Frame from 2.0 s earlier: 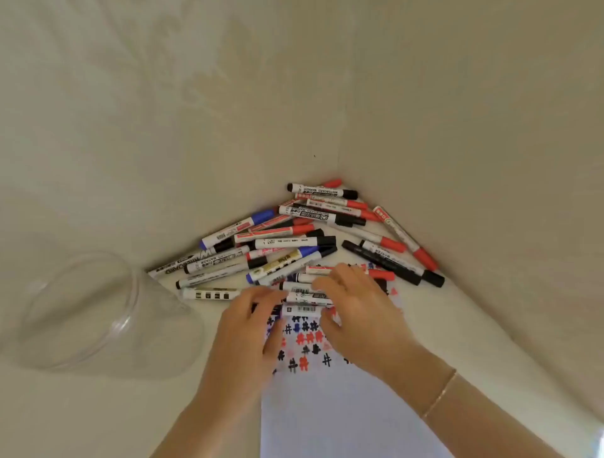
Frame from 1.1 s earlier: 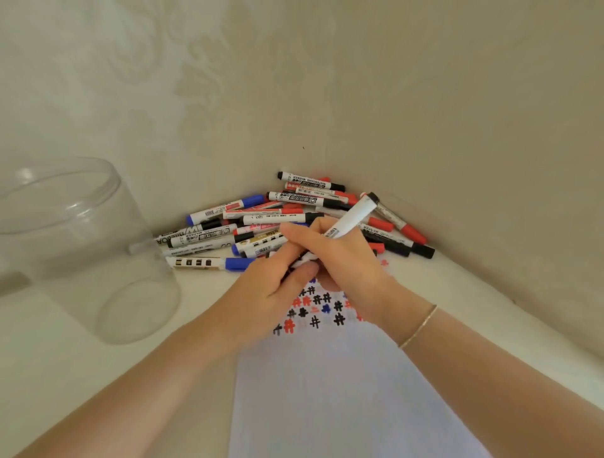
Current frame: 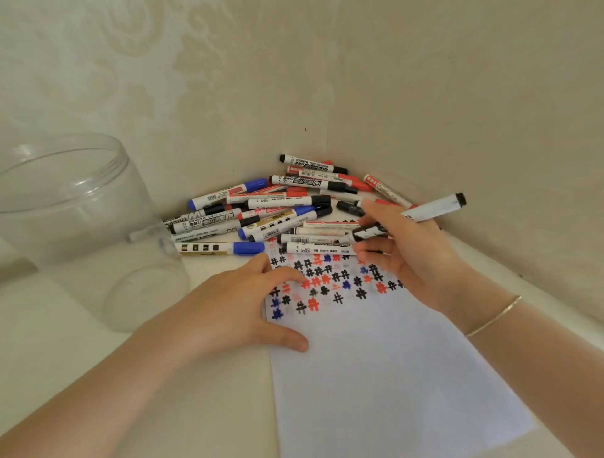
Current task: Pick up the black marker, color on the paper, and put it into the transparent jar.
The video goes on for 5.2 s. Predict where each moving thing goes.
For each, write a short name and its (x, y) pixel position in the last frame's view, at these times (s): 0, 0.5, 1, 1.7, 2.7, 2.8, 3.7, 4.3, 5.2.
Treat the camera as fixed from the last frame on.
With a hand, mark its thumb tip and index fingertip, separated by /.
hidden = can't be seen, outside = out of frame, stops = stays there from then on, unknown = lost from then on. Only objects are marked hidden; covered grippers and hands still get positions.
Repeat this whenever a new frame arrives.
black marker with black-and-white barrel: (408, 217) (328, 277) (332, 273) (338, 271) (365, 272) (365, 270) (323, 274) (300, 274) (91, 22)
white paper with colored hash marks: (377, 335) (358, 349) (328, 337) stops
left hand: (318, 349)/(317, 272) (297, 366)/(299, 291) (296, 367)/(302, 286) (295, 367)/(302, 281) (299, 317)/(296, 250) (264, 278)/(281, 245) (287, 286)/(293, 273) (272, 257)/(257, 283) outside
right hand: (359, 205)/(360, 219) (290, 284)/(302, 294) (295, 284)/(304, 294) (298, 282)/(308, 295) (302, 241)/(311, 254) (314, 244)/(312, 253) (314, 244)/(293, 268) (305, 248)/(319, 270) (213, 175)/(213, 199)

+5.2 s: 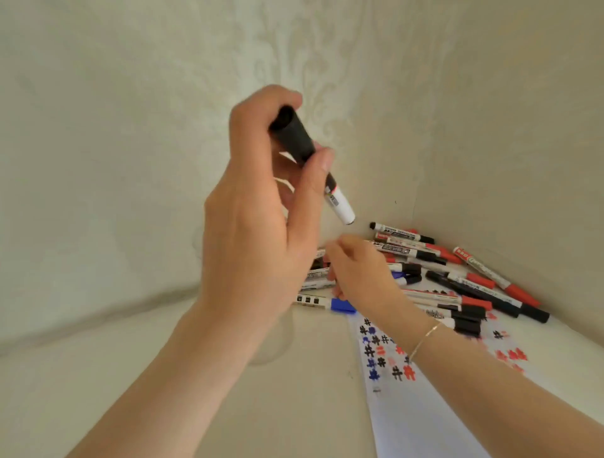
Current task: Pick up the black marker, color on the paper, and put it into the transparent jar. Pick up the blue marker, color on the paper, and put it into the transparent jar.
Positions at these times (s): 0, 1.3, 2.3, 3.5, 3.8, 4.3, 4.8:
black marker with black-and-white barrel: (319, 170) hidden (276, 288) stops
blue marker with gold label: (321, 302) hidden (414, 252) (432, 341) stops
left hand: (323, 148)/(305, 101) (329, 243)/(350, 217) (403, 266)/(401, 292) (385, 332)/(379, 327) stops
right hand: (331, 242)/(327, 261) (337, 255)/(332, 260) (379, 250)/(390, 263) (396, 343)/(405, 352) (395, 344)/(405, 351) (394, 344)/(404, 355) (393, 339)/(409, 352)

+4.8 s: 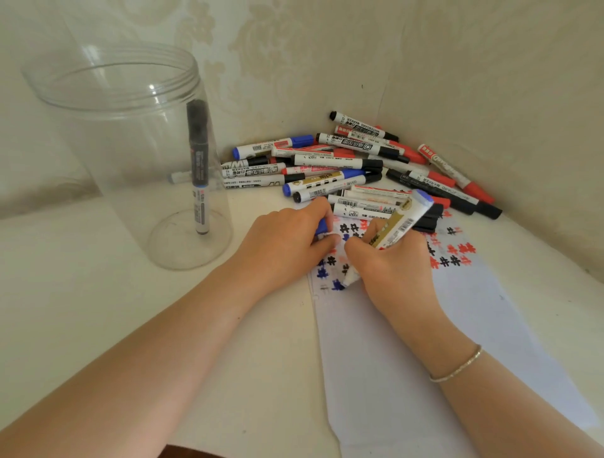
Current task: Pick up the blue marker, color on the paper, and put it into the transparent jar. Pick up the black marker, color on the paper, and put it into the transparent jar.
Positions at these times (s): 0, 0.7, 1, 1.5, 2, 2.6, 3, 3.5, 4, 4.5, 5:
blue marker with gold label: (389, 237) (373, 232) (368, 234) (362, 236) (384, 175) hidden (125, 61) (183, 191) stops
black marker with white barrel: (257, 181) (257, 181) (257, 181) (257, 181) (257, 181) (257, 181) (295, 143) (356, 80) (391, 130) (454, 177) (407, 228)
left hand: (340, 231)/(329, 225) (339, 242)/(334, 243) (343, 218)/(322, 253) (334, 211)/(315, 253) (367, 138)/(350, 167) outside (179, 71)/(183, 90) (337, 104)/(321, 84) (363, 166)/(383, 186) (343, 187)/(340, 190) (355, 234)/(320, 238)
right hand: (348, 238)/(366, 249) (367, 210)/(370, 222) (385, 209)/(368, 223) (368, 213)/(368, 232) (394, 138)/(390, 159) (276, 182)/(255, 161) (259, 150)/(243, 137) (319, 92)/(334, 90) (336, 125)/(355, 143) (387, 175)/(400, 183) (364, 243)/(376, 251)

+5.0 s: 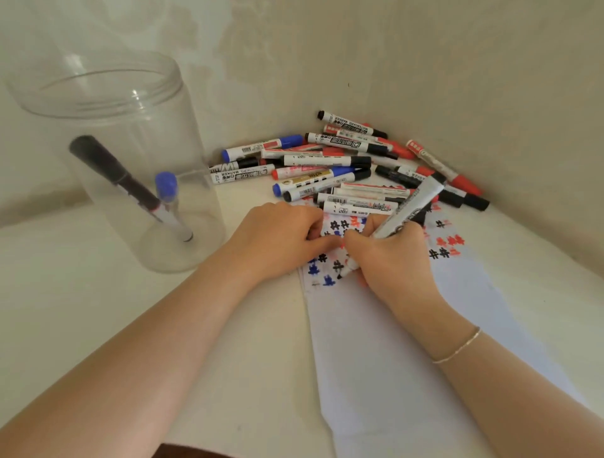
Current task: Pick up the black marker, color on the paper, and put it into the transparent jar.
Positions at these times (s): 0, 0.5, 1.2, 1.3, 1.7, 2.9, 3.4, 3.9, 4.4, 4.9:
black marker with white barrel: (394, 223) (391, 226) (388, 222) (403, 222) (416, 225) (369, 222) (370, 173) outside outside (179, 180)
blue marker with gold label: (311, 180) (311, 180) (311, 180) (311, 180) (311, 180) (311, 180) (311, 180) (311, 180) (311, 165) (251, 38)
left hand: (343, 230)/(309, 235) (341, 231)/(305, 238) (340, 231)/(311, 234) (329, 219)/(320, 218) (337, 223)/(341, 205) (347, 198)/(342, 222) (348, 166)/(343, 165) outside outside (177, 144)/(172, 151)
right hand: (351, 240)/(362, 246) (344, 243)/(356, 249) (347, 243)/(360, 252) (350, 230)/(365, 242) (387, 201)/(384, 205) (374, 194)/(381, 214) (375, 150)/(364, 160) (281, 177)/(276, 168) (281, 172)/(268, 167) (272, 28)/(278, 21)

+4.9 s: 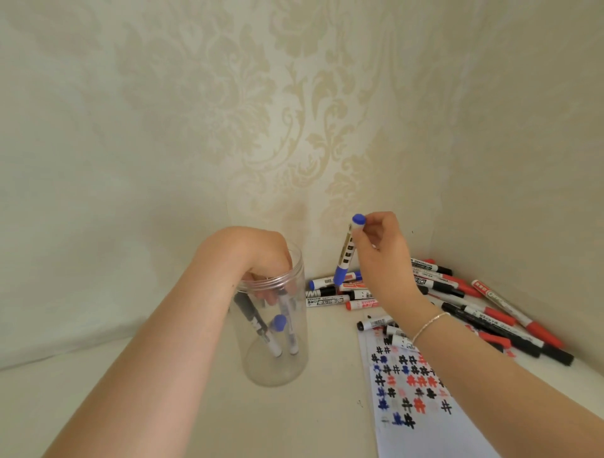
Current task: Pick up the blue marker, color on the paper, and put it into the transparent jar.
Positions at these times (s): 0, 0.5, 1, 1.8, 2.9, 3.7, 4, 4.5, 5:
blue marker with gold label: (348, 251) (389, 254) (446, 283) (456, 376) (461, 372) (455, 367) (441, 361) (421, 356) (364, 204)
left hand: (291, 293)/(285, 295) (380, 283)/(372, 283) (444, 308)/(447, 301) (403, 344)/(395, 351) (397, 333)/(405, 340) (414, 374)/(434, 350) (420, 371)/(429, 358) (405, 336)/(398, 349) (376, 188)/(356, 169)
right hand: (357, 222)/(360, 217) (403, 229)/(400, 226) (405, 268)/(433, 284) (418, 378)/(435, 390) (420, 376)/(434, 388) (440, 348)/(443, 356) (464, 335)/(439, 341) (432, 333)/(432, 364) (361, 199)/(346, 223)

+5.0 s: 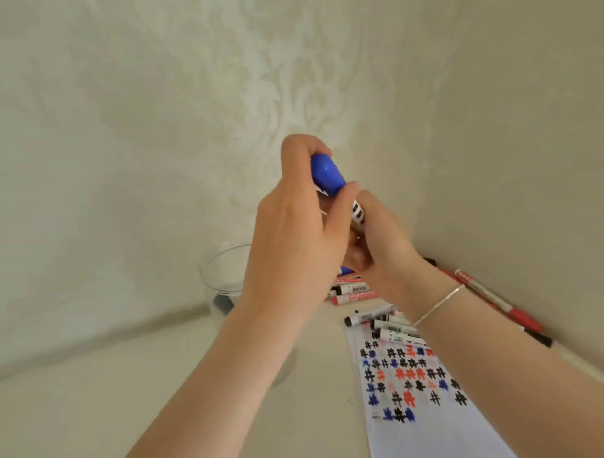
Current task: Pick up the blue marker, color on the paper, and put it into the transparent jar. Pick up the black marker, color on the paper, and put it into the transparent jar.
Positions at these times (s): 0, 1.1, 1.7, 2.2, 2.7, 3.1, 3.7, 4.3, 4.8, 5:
blue marker with gold label: (345, 196) (271, 269) (278, 311) stops
black marker with printed white barrel: hidden (341, 235) (413, 274) (475, 292) (470, 361) (457, 364) (453, 364) (455, 361) (448, 361) (497, 363)
left hand: (358, 179)/(336, 159) (265, 204)/(263, 215) (408, 291)/(415, 283) (446, 321)/(424, 307) (395, 334)/(376, 342) (399, 344)/(376, 351) (396, 345)/(373, 354) (395, 347)/(373, 354) (395, 346)/(373, 354) (397, 347)/(379, 352)
right hand: (343, 192)/(328, 217) (331, 229)/(340, 226) (380, 265)/(398, 275) (452, 259)/(459, 285) (416, 348)/(432, 368) (420, 365)/(430, 377) (417, 372)/(428, 384) (416, 368)/(428, 385) (419, 371)/(440, 388) (435, 334)/(446, 355)

